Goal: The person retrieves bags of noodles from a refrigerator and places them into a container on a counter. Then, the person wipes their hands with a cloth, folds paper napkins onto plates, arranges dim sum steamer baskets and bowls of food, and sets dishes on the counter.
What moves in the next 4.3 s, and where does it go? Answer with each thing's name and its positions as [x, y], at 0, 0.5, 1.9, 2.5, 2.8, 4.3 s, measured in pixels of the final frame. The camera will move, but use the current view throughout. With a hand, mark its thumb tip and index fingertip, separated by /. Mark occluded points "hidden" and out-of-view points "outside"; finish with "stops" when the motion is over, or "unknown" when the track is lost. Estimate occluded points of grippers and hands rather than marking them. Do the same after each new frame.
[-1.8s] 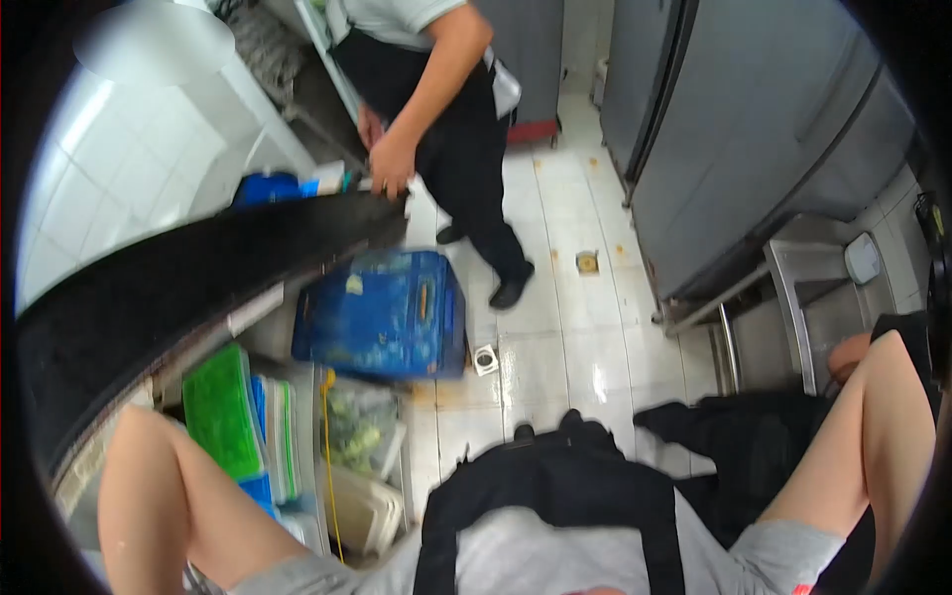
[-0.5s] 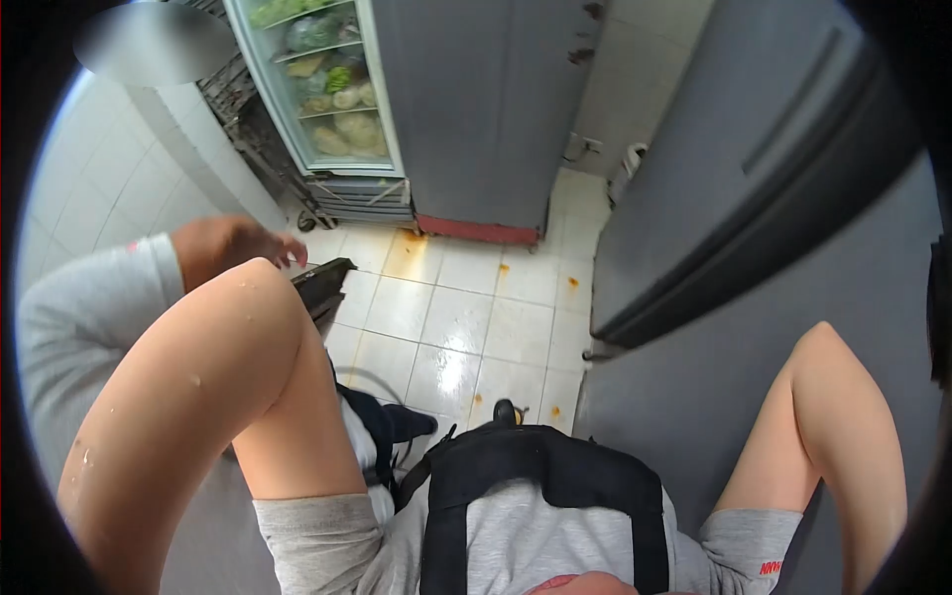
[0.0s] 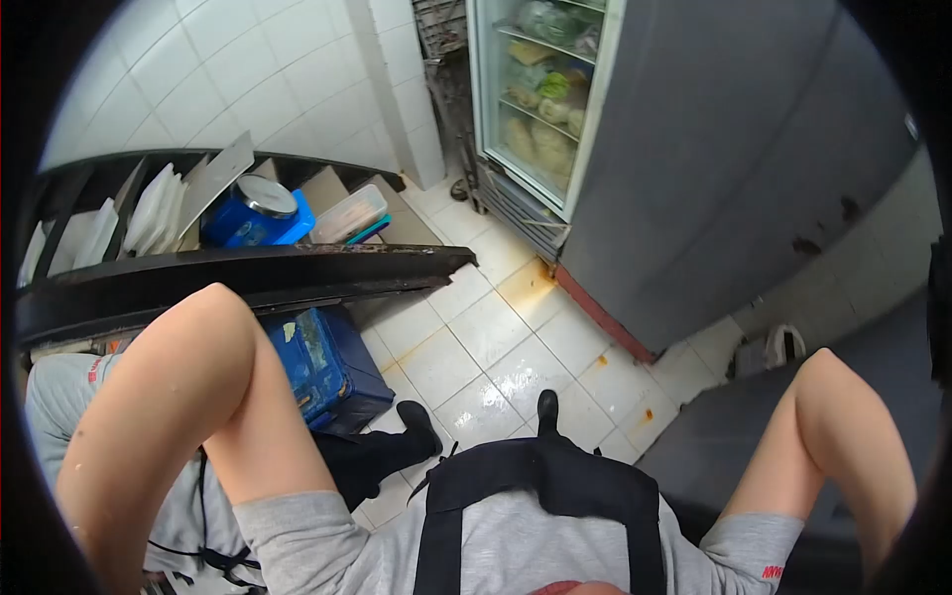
glass refrigerator door: [544, 82] [544, 82] [492, 31] [396, 36] [401, 65] [406, 71]
green bag of leafy vegetables: hidden hidden hidden [450, 54] [450, 54] [465, 211]
left hand: outside [284, 88]/outside [492, 91]/[467, 74] [397, 78]/[364, 80] [387, 82]/[355, 84] [361, 86]/[340, 80]

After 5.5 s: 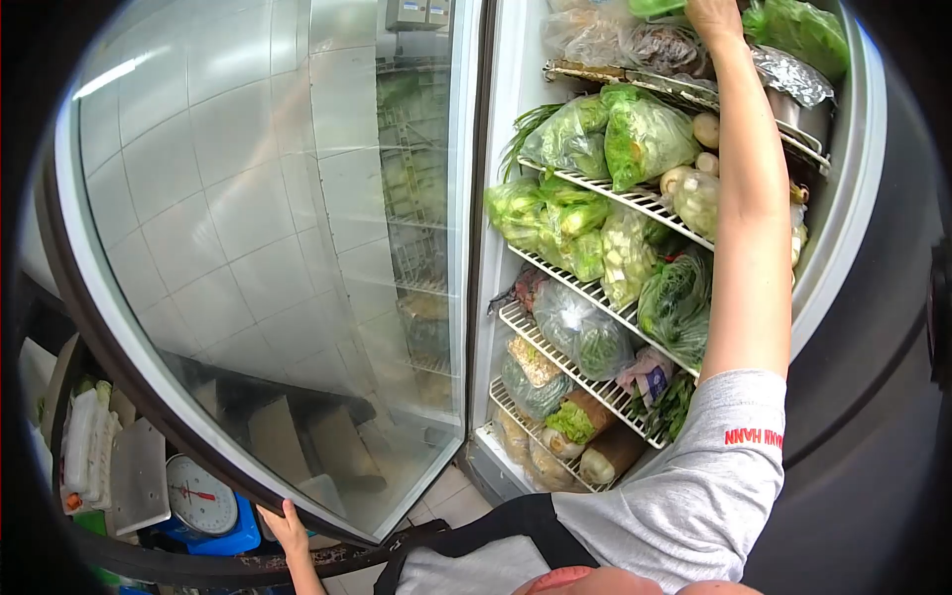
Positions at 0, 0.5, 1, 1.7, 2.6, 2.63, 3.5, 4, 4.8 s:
glass refrigerator door: [268, 238] [275, 254] [287, 313] [316, 405] [309, 405] [307, 404] [321, 402] [317, 401] [327, 409]
bunch of clear bags of pale noodles: [513, 436] [513, 436] [513, 436] [513, 436] [513, 436] [513, 436] [501, 440] [493, 445] [470, 532]
right hand: outside [696, 11]/outside unknown

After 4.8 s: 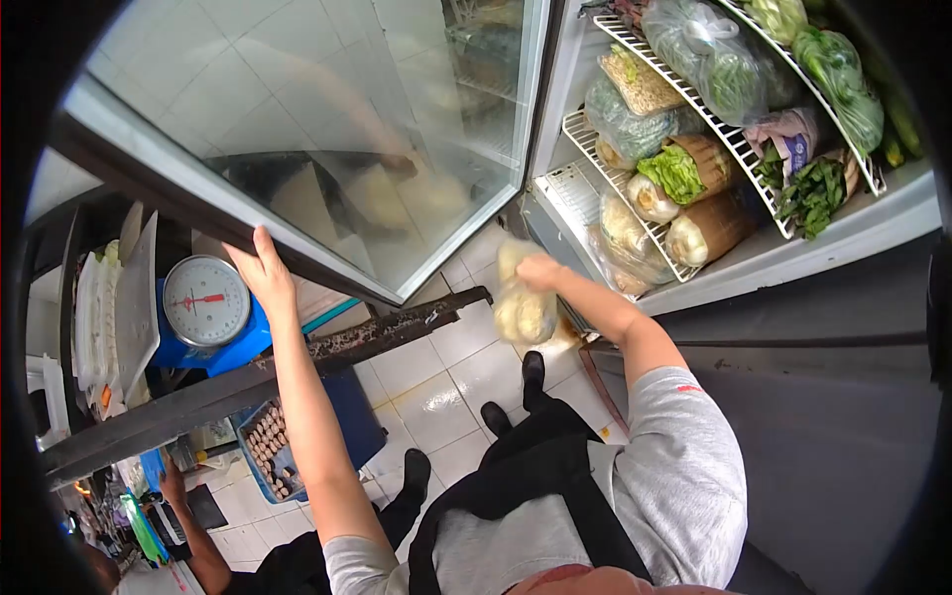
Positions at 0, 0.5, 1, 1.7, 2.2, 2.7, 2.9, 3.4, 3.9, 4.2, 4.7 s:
glass refrigerator door: [342, 112] [360, 151] [360, 151] [313, 89] [386, 78] stops
bunch of clear bags of pale noodles: [525, 300] [467, 403] [482, 373] [546, 295] [525, 257] [537, 242] [557, 240] [573, 262] [567, 257] stops
left hand: [260, 228]/[218, 226] [479, 381]/[475, 365] [487, 332]/[484, 328] [545, 280]/[545, 268] [539, 236]/[540, 237] [566, 223]/[562, 231] [611, 217]/[606, 233] [619, 213]/[615, 230] [603, 231]/[606, 244] [601, 231]/[605, 248] [600, 248]/[604, 262]
right hand: [532, 282]/[525, 280] [468, 387]/[472, 375] [484, 320]/[481, 297] [489, 251]/[471, 204] [630, 217]/[649, 221] [616, 220]/[621, 216] [619, 230]/[625, 224] [627, 252]/[628, 253] [613, 236]/[624, 229] [610, 238]/[626, 232] [622, 235]/[626, 221]

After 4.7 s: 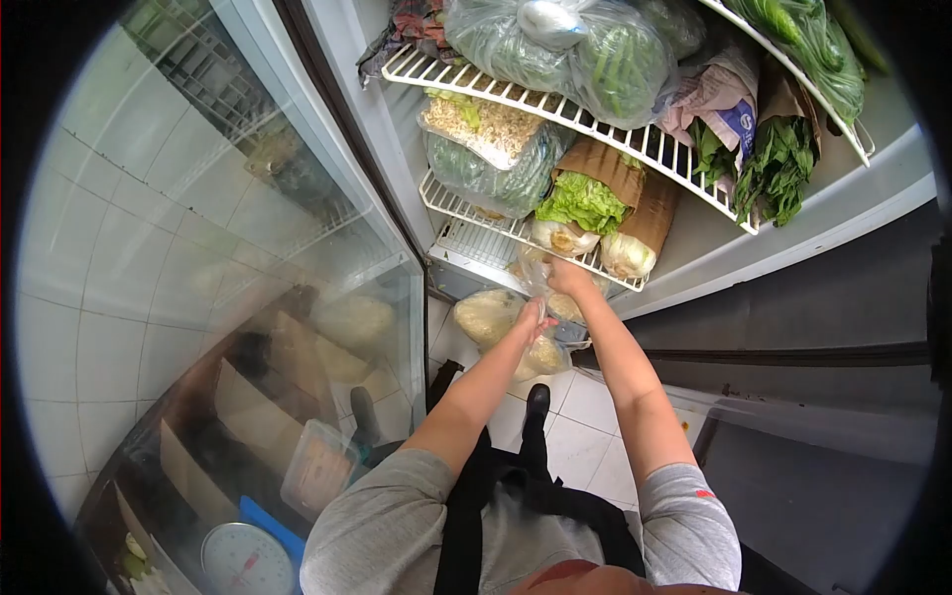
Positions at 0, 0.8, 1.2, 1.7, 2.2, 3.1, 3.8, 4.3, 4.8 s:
bunch of clear bags of pale noodles: [510, 332] [512, 328] [504, 329] [515, 330] [517, 330] [501, 329] [508, 334] [487, 340] [515, 391]
clear bag of yellow noodles: [553, 286] [573, 285] [570, 288] [558, 274] [567, 287] [569, 290] [567, 294] [589, 375] [555, 417]
left hand: [535, 294]/[547, 303] [542, 253]/[549, 281] [543, 288]/[553, 297] [540, 280]/[543, 281] [532, 268]/[533, 266] [538, 284]/[535, 280] [535, 277]/[546, 280] [485, 295]/[496, 316] [487, 334]/[513, 340]
right hand: [552, 276]/[547, 255] [548, 259]/[548, 257] [530, 263]/[526, 274] [598, 273]/[592, 299] [644, 300]/[632, 325] [564, 290]/[574, 295] [580, 293]/[598, 293] [595, 349]/[608, 352] [559, 396]/[577, 385]

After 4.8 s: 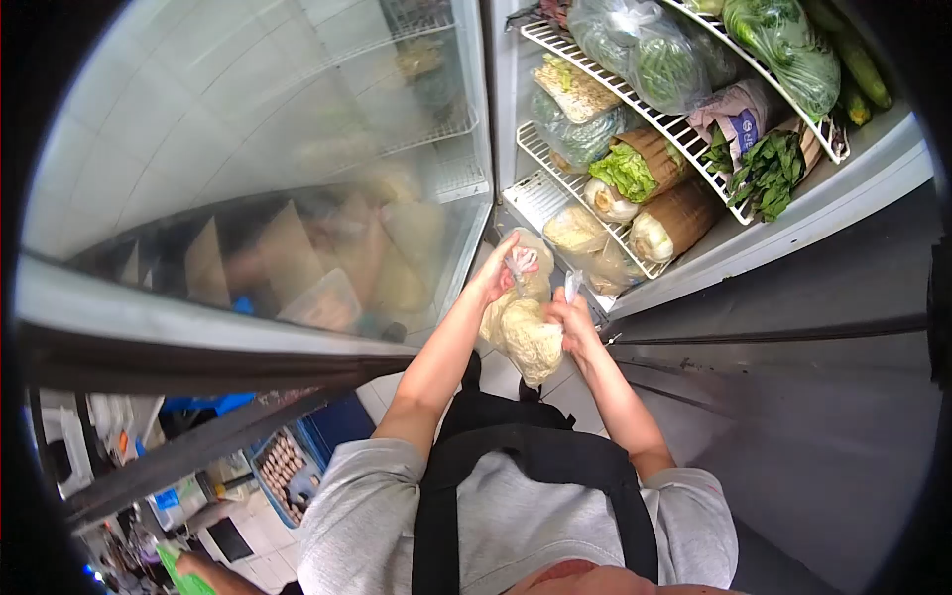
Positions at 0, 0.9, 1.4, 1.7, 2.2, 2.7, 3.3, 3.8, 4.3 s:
glass refrigerator door: [275, 178] [275, 178] [275, 178] [546, 147] [580, 107] [580, 107] hidden hidden hidden
bunch of clear bags of pale noodles: [513, 290] [510, 430] [499, 516] [480, 557] outside outside outside outside outside
clear bag of yellow noodles: [534, 341] [552, 449] [534, 506] [503, 544] outside outside outside outside outside
translucent plastic container: hidden hidden hidden hidden [220, 476] [220, 476] [220, 476] [219, 479] [253, 472]
left hand: [514, 230]/[531, 251] [534, 431]/[537, 404] [501, 500]/[501, 493] [467, 556]/[474, 551] outside outside outside outside outside
right hand: [544, 309]/[563, 306] [527, 417]/[535, 414] [475, 506]/[476, 489] [552, 370]/[541, 340] [489, 525]/[482, 511] outside/[356, 592] [249, 590]/[248, 584] [234, 514]/[231, 505] [230, 481]/[232, 479]

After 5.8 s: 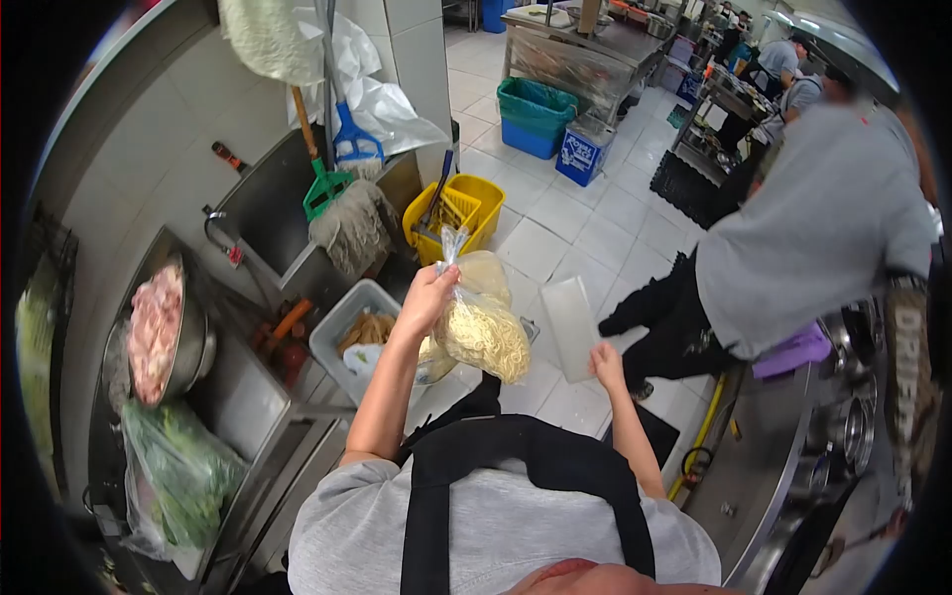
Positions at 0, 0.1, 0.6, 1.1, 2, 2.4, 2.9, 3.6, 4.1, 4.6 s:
bunch of clear bags of pale noodles: [464, 305] [465, 257] [523, 108] [514, 49] [435, 18] [424, 7] outside outside outside outside
clear bag of yellow noodles: [485, 338] [496, 287] [534, 125] [525, 54] [444, 20] [432, 7] outside outside outside outside
translucent plastic container: [571, 327] [579, 280] [622, 177] [552, 47] [470, 1] outside outside outside outside outside
left hand: [457, 268]/[459, 284] [471, 225]/[472, 240] [508, 92]/[511, 102] [503, 38]/[506, 44] [424, 12]/[426, 15] [418, 2]/[420, 4] outside outside outside outside
right hand: [593, 352]/[594, 356] [601, 305]/[601, 309] [638, 161]/[638, 166] [572, 36]/[573, 38] outside outside outside outside outside outside

